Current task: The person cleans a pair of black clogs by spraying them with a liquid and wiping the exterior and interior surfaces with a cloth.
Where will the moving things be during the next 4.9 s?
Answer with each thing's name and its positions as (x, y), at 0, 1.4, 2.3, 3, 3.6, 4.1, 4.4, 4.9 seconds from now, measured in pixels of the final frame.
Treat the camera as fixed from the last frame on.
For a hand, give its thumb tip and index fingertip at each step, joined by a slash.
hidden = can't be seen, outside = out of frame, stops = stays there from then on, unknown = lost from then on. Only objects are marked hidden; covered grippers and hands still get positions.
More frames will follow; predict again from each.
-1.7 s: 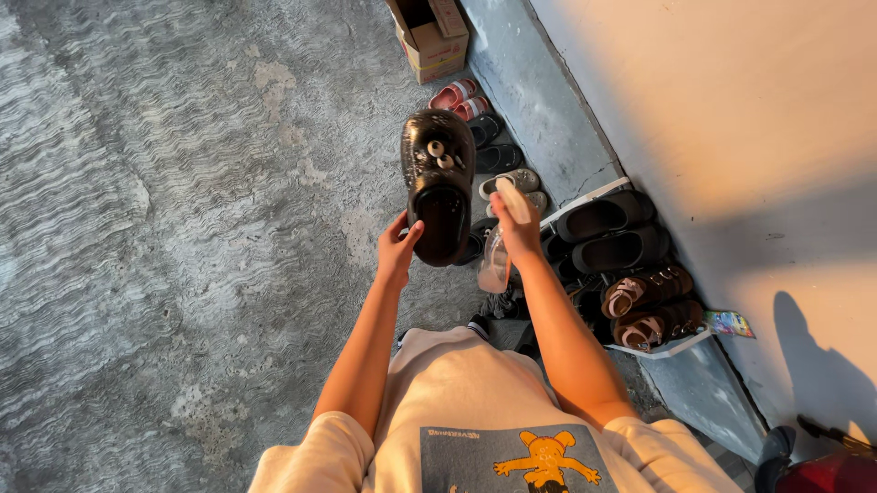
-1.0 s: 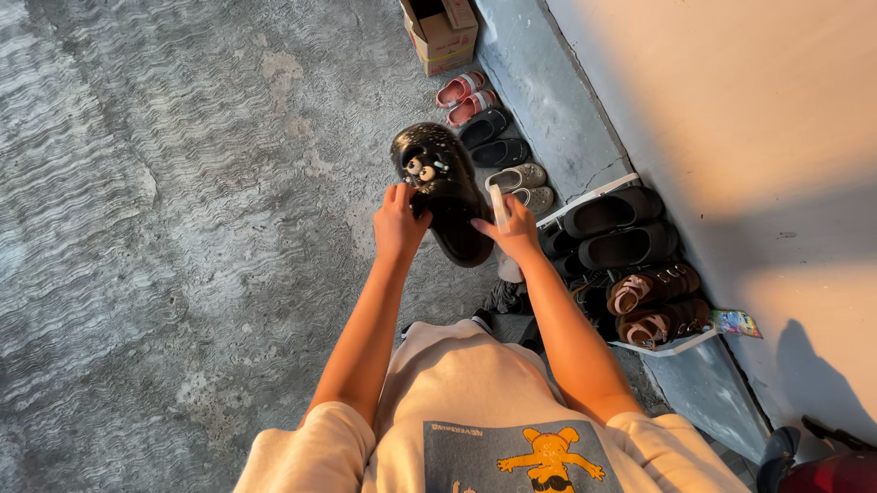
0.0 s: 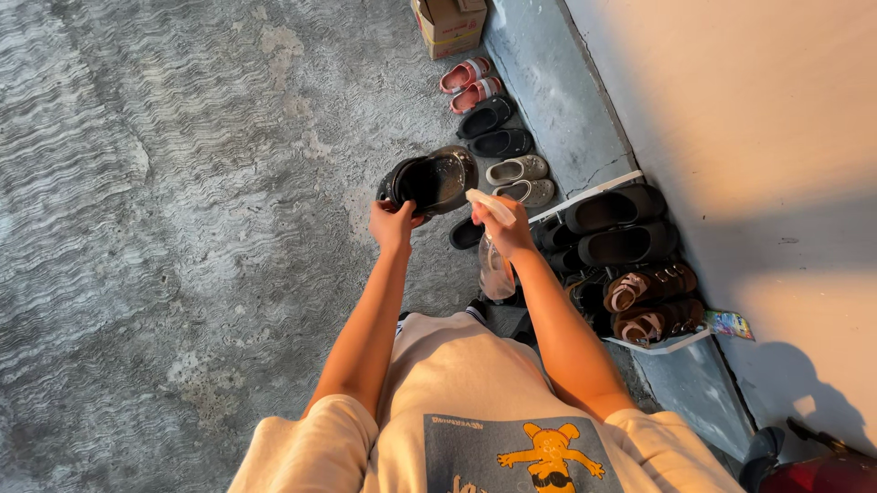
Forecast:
black clog with eye charms: (428, 182) (420, 180) (453, 189) (511, 199) (511, 208) (466, 243) (448, 256) (440, 262)
clear spray bottle with white trigger: (495, 253) (500, 257) (502, 276) (582, 248) (606, 244) (615, 239) stops
left hand: (411, 202)/(397, 204) (410, 204)/(396, 206) (436, 204)/(420, 203) (493, 213)/(479, 211) (496, 219)/(483, 219) (454, 253)/(446, 246) (441, 265)/(438, 258) (434, 269)/(430, 261)
right hand: (479, 204)/(475, 210) (487, 207)/(486, 221) (492, 227)/(491, 238) (593, 231)/(600, 238) (591, 243)/(621, 238) (510, 274)/(519, 269) (480, 281)/(490, 270) (488, 289)/(489, 281)

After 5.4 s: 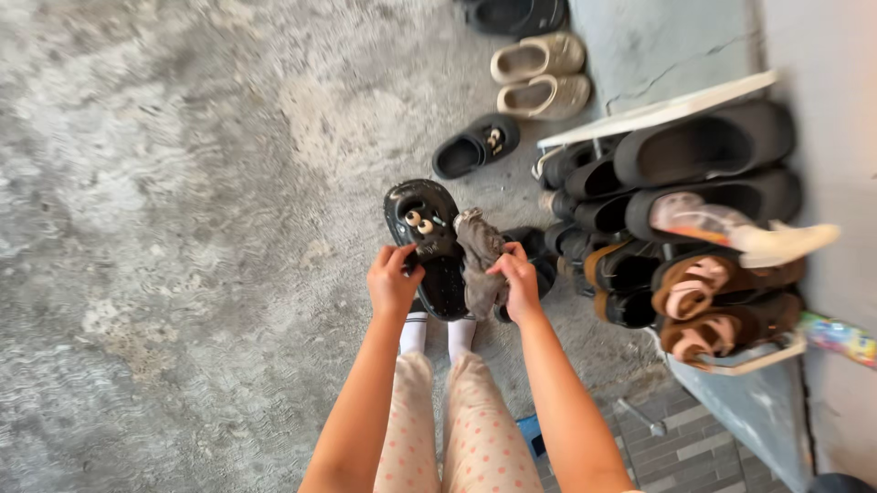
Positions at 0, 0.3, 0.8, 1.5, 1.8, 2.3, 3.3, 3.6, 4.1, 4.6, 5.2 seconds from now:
black clog with eye charms: (429, 246) (436, 309) (498, 343) (470, 370) (488, 402) (493, 402) (491, 405) (485, 399) (497, 387) (486, 393) (479, 391)
gray-brown cloth: (480, 260) (497, 249) (546, 237) (557, 224) (535, 199) (491, 210) (517, 221) (515, 225) (557, 214) (553, 210) (545, 202)
left hand: (418, 268)/(414, 244) (427, 346)/(419, 319) (464, 400)/(409, 347) (478, 426)/(406, 343) (514, 457)/(441, 380) (456, 413)/(445, 380) (440, 422)/(451, 391) (464, 424)/(446, 386) (468, 425)/(454, 370) (468, 424)/(453, 360) (457, 422)/(448, 358)
right hand: (500, 260)/(492, 271) (483, 321)/(530, 255) (526, 378)/(607, 325) (628, 366)/(626, 347) (542, 458)/(596, 488) (526, 442)/(517, 444) (531, 388)/(560, 370) (518, 413)/(552, 408) (585, 355)/(635, 334) (574, 370)/(629, 346) (567, 388)/(616, 357)

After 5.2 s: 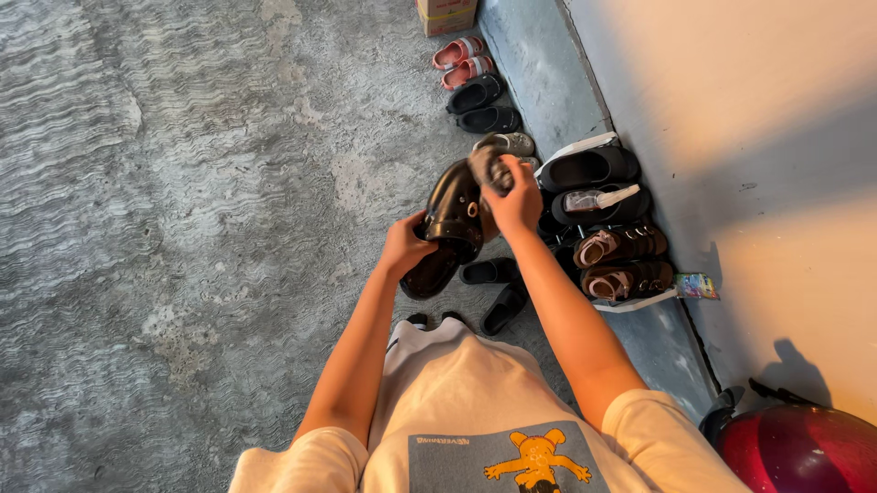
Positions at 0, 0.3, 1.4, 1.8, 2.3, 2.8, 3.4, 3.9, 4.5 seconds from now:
black clog with eye charms: (447, 227) (449, 225) (442, 216) (447, 207) (441, 213) (422, 203) (416, 197) (431, 193) (430, 193)
gray-brown cloth: (491, 175) (501, 185) (474, 178) (485, 158) (484, 156) (466, 180) (460, 179) (474, 159) (465, 174)
left hand: (434, 245)/(430, 209) (439, 244)/(428, 199) (432, 235)/(414, 181) (441, 228)/(421, 173) (429, 238)/(410, 183) (416, 229)/(383, 184) (412, 227)/(377, 179) (426, 221)/(391, 168) (415, 202)/(408, 187)
right hand: (483, 184)/(500, 158) (490, 183)/(510, 166) (465, 195)/(480, 179) (477, 169)/(499, 161) (484, 163)/(499, 145) (462, 193)/(464, 173) (454, 189)/(463, 165) (468, 170)/(478, 149) (462, 196)/(459, 175)

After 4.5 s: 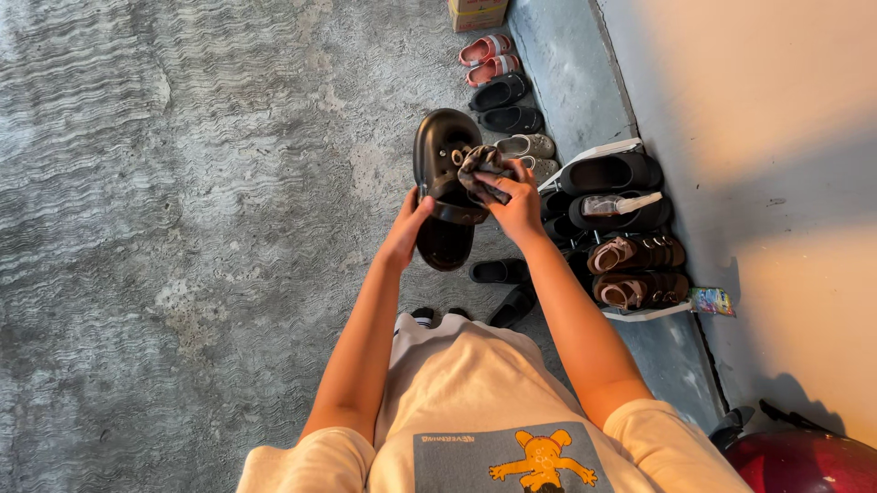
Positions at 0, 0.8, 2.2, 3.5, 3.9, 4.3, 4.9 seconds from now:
black clog with eye charms: (447, 189) (447, 190) (469, 184) (476, 215) (459, 214) (460, 219) (473, 206)
gray-brown cloth: (484, 173) (479, 167) (511, 205) (546, 174) (480, 194) (472, 201) (524, 191)
left hand: (431, 197)/(425, 181) (463, 230)/(432, 185) (462, 233)/(446, 186) (455, 231)/(436, 197) (467, 231)/(453, 198) (466, 234)/(455, 202) (460, 226)/(445, 198)
right hand: (479, 195)/(478, 173) (476, 168)/(489, 154) (489, 212)/(515, 182) (526, 182)/(561, 160) (472, 211)/(479, 189) (470, 210)/(473, 190) (530, 173)/(542, 168)

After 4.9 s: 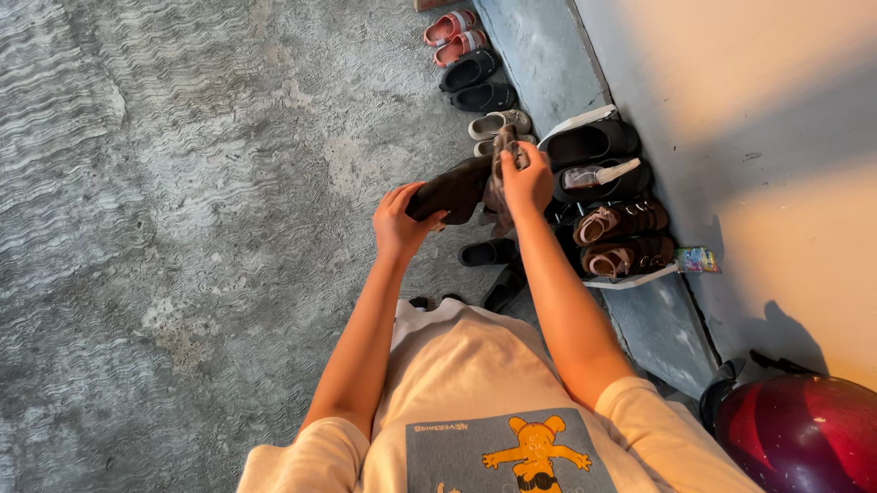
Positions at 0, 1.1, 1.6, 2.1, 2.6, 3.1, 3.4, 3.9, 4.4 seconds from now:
black clog with eye charms: (452, 192) (432, 178) (439, 192) (445, 200) (435, 202) (453, 214) (442, 204) (455, 196) (448, 207)
gray-brown cloth: (503, 171) (498, 176) (476, 190) (483, 200) (508, 158) (503, 151) (481, 184) (530, 168) (505, 166)
left hand: (441, 213)/(423, 186) (403, 194)/(388, 182) (414, 196)/(402, 181) (424, 202)/(412, 193) (405, 208)/(400, 203) (433, 221)/(423, 210) (422, 211)/(413, 207) (432, 217)/(418, 193) (431, 224)/(418, 198)
right hand: (507, 152)/(518, 145) (490, 174)/(501, 157) (467, 215)/(467, 188) (477, 204)/(477, 191) (507, 159)/(530, 158) (503, 155)/(516, 146) (486, 192)/(482, 175) (529, 147)/(549, 150) (497, 159)/(511, 149)

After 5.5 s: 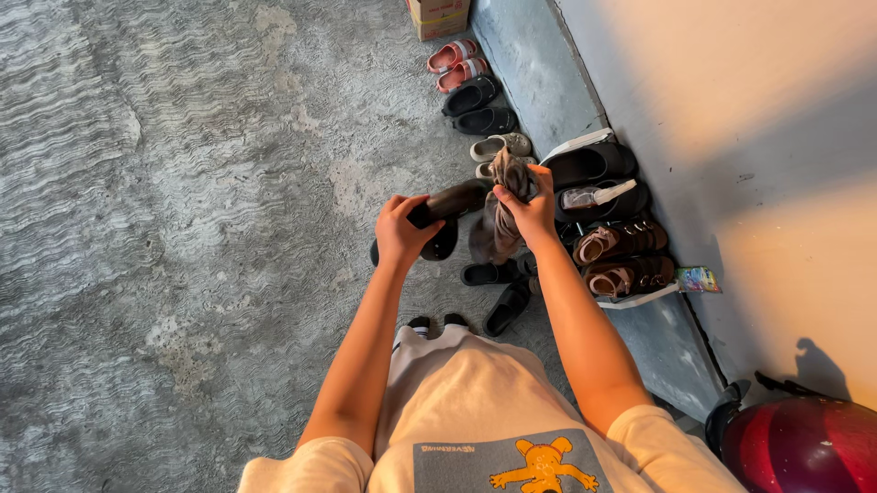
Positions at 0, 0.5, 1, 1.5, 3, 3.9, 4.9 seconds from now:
black clog with eye charms: (449, 210) (442, 211) (437, 222) (439, 234) (429, 214) (413, 211) (446, 220)
gray-brown cloth: (503, 200) (478, 188) (466, 205) (479, 210) (464, 206) (443, 192) (478, 177)
left hand: (440, 224)/(426, 198) (442, 223)/(433, 199) (438, 231)/(431, 206) (430, 234)/(422, 206) (419, 224)/(408, 202) (426, 217)/(414, 210) (438, 233)/(431, 204)
right hand: (494, 189)/(518, 172) (476, 172)/(493, 159) (460, 202)/(473, 184) (461, 217)/(473, 181) (454, 190)/(467, 172) (433, 235)/(438, 191) (472, 204)/(499, 163)

